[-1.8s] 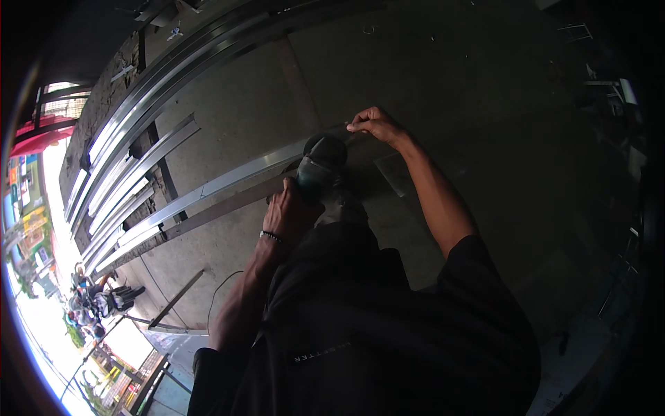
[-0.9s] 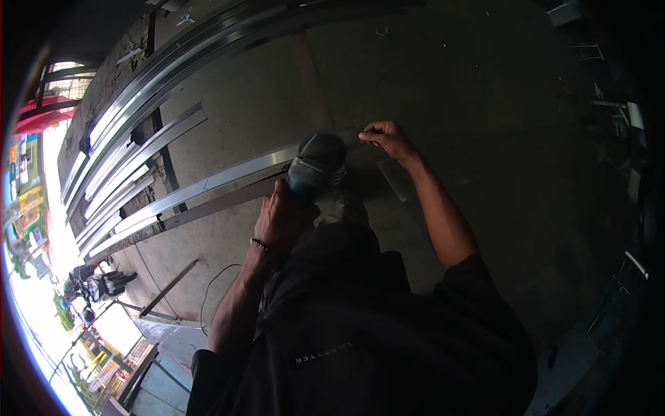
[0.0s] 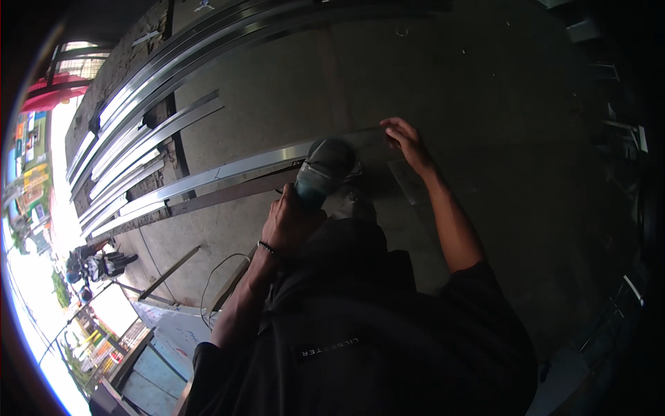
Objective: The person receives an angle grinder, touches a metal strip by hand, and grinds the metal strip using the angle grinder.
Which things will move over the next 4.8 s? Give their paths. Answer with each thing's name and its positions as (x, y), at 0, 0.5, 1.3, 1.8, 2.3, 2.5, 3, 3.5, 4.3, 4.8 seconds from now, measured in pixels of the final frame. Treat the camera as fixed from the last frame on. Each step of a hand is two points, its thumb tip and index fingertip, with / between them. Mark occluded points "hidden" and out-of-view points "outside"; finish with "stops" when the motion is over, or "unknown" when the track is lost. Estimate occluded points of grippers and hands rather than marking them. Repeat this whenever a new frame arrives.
teal and grey angle grinder: (311, 188) (236, 221) (225, 234) (260, 198) (256, 201) (264, 199) (325, 166) (339, 163) (267, 188) (287, 182)
long silver metal strip: (279, 157) (274, 156) (251, 152) (249, 155) (249, 159) (248, 156) (260, 158) (264, 157) (252, 162) (265, 159)
left hand: (319, 212)/(297, 195) (257, 239)/(239, 222) (240, 243)/(231, 236) (277, 215)/(260, 201) (273, 222)/(259, 208) (280, 222)/(264, 205) (335, 191)/(309, 175) (354, 187)/(321, 169) (279, 208)/(261, 194) (297, 204)/(277, 190)
right hand: (385, 138)/(382, 133) (392, 142)/(389, 134) (390, 122)/(389, 122) (386, 131)/(384, 129) (384, 140)/(380, 123) (381, 133)/(377, 122) (376, 142)/(374, 135) stops

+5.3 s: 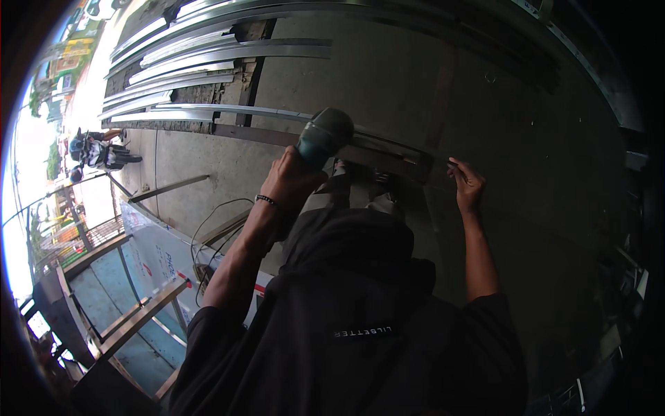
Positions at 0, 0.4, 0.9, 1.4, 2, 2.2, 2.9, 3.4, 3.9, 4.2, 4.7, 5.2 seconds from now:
teal and grey angle grinder: (311, 154) (242, 146) (300, 153) (229, 145) (234, 170) (239, 170) (279, 163) (298, 162) (236, 147) (246, 149) (257, 149) (210, 142)
long silver metal strip: (355, 131) (339, 124) (348, 131) (332, 121) (319, 120) (319, 120) (315, 123) (330, 129) (319, 125) (310, 124) (297, 119) (291, 115)
left hand: (322, 177)/(302, 164) (256, 160)/(243, 159) (307, 172)/(289, 163) (243, 156)/(229, 158) (246, 180)/(240, 178) (251, 181)/(241, 180) (287, 183)/(266, 174) (305, 182)/(282, 170) (246, 160)/(231, 158) (256, 162)/(240, 162) (264, 165)/(247, 162) (219, 151)/(209, 153)
right hand: (453, 167)/(450, 158) (455, 168)/(453, 159) (461, 170)/(459, 161) (478, 173)/(477, 164) (486, 181)/(486, 168) (436, 160)/(436, 147) (369, 139)/(367, 137) (383, 146)/(382, 144) (388, 148)/(387, 145) (392, 147)/(390, 144) (408, 151)/(407, 147) (417, 150)/(417, 146)

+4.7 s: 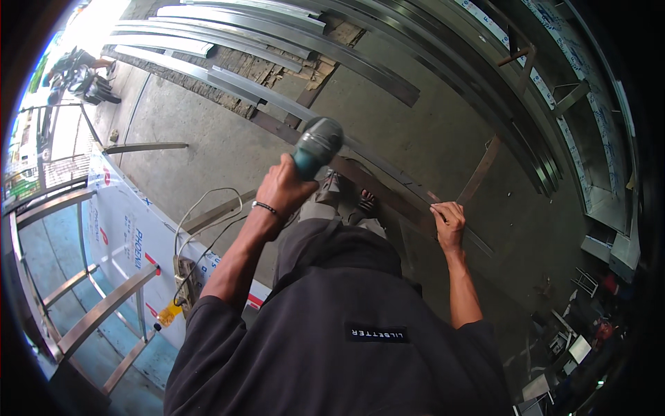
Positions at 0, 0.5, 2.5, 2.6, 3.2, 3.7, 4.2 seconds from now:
teal and grey angle grinder: (308, 162) (245, 129) (192, 104) (190, 105) (204, 144) (227, 157) (233, 159)
long silver metal strip: (372, 157) (369, 149) (343, 122) (343, 122) (292, 86) stops
left hand: (312, 183)/(289, 171) (256, 144)/(238, 139) (201, 114)/(186, 116) (199, 114)/(184, 116) (218, 150)/(212, 151) (240, 163)/(233, 161) (245, 164)/(238, 164)
right hand: (434, 210)/(435, 207) (440, 211)/(442, 208) (460, 222)/(462, 218) (460, 222)/(462, 218) (448, 198)/(452, 192) (351, 143)/(362, 123) (351, 145)/(354, 132)

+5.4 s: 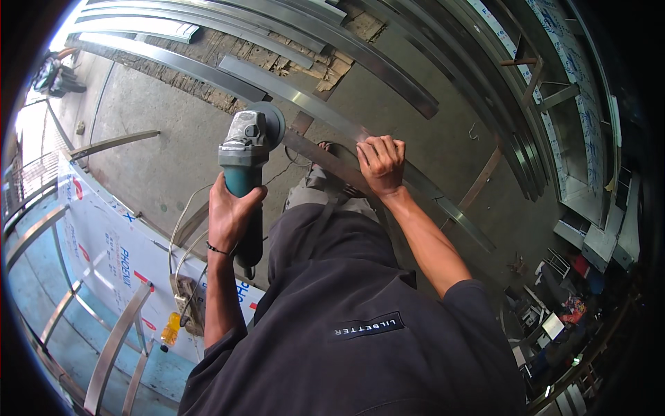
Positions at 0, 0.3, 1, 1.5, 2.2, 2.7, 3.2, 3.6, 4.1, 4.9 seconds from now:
teal and grey angle grinder: (243, 178) (244, 179) (247, 180) (243, 179) (245, 174) (248, 174) (251, 173) (254, 172) (256, 172) (259, 171)
right hand: (360, 149)/(361, 146) (361, 149)/(364, 148) (350, 144)/(353, 143) (389, 165)/(380, 171) (391, 167)/(390, 173) (393, 170)/(393, 176) (398, 174)/(397, 180) (401, 175)/(400, 181) (406, 179)/(403, 184) (411, 183)/(409, 188)

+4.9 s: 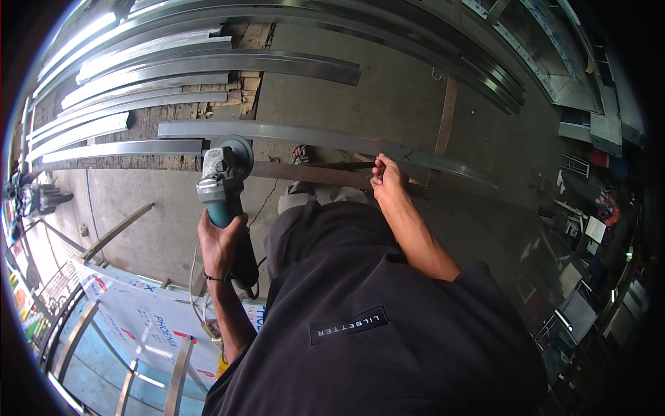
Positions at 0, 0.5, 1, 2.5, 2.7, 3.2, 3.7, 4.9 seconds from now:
teal and grey angle grinder: (222, 209) (223, 210) (223, 211) (226, 206) (230, 205) (253, 211) (307, 216) (332, 214)
left hand: (241, 215)/(231, 210) (242, 217)/(231, 212) (239, 216)/(232, 212) (245, 214)/(233, 208) (249, 213)/(236, 206) (275, 220)/(260, 212) (328, 226)/(311, 221) (353, 225)/(331, 220)
right hand: (380, 151)/(379, 158) (370, 139)/(372, 136) (367, 138)/(371, 135) (400, 147)/(402, 143) (407, 149)/(409, 147) (447, 148)/(449, 145) (451, 161)/(453, 160) (482, 169)/(485, 164)

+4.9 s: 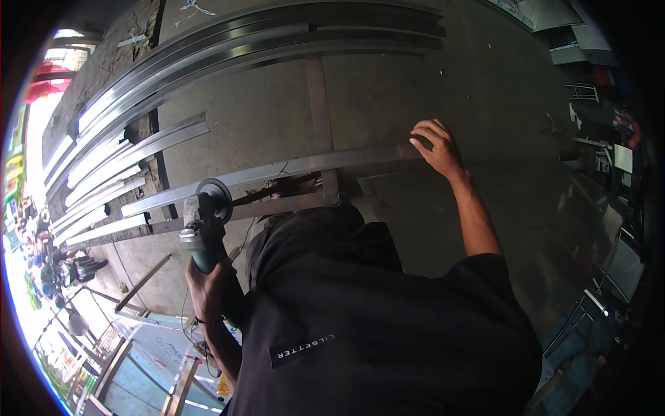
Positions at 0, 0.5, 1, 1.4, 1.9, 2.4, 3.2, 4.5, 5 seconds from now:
teal and grey angle grinder: (207, 253) (204, 258) (211, 252) (202, 256) (216, 231) (236, 211) (215, 213) (182, 227) (216, 223)
long silver metal strip: (260, 173) (260, 173) (261, 165) (251, 167) (258, 162) (269, 161) (259, 164) (248, 162) (262, 166)
left hand: (222, 259)/(216, 256) (220, 263)/(217, 261) (227, 259)/(220, 254) (220, 264)/(210, 256) (233, 244)/(221, 236) (252, 227)/(233, 217) (231, 224)/(214, 222) (194, 235)/(185, 232) (229, 233)/(213, 225)
right hand: (415, 140)/(416, 133) (437, 160)/(439, 149) (439, 147)/(439, 144) (412, 154)/(419, 153) (404, 150)/(411, 149) (404, 150)/(410, 150) (407, 151)/(414, 151) (411, 147)/(413, 145) (422, 155)/(422, 154)

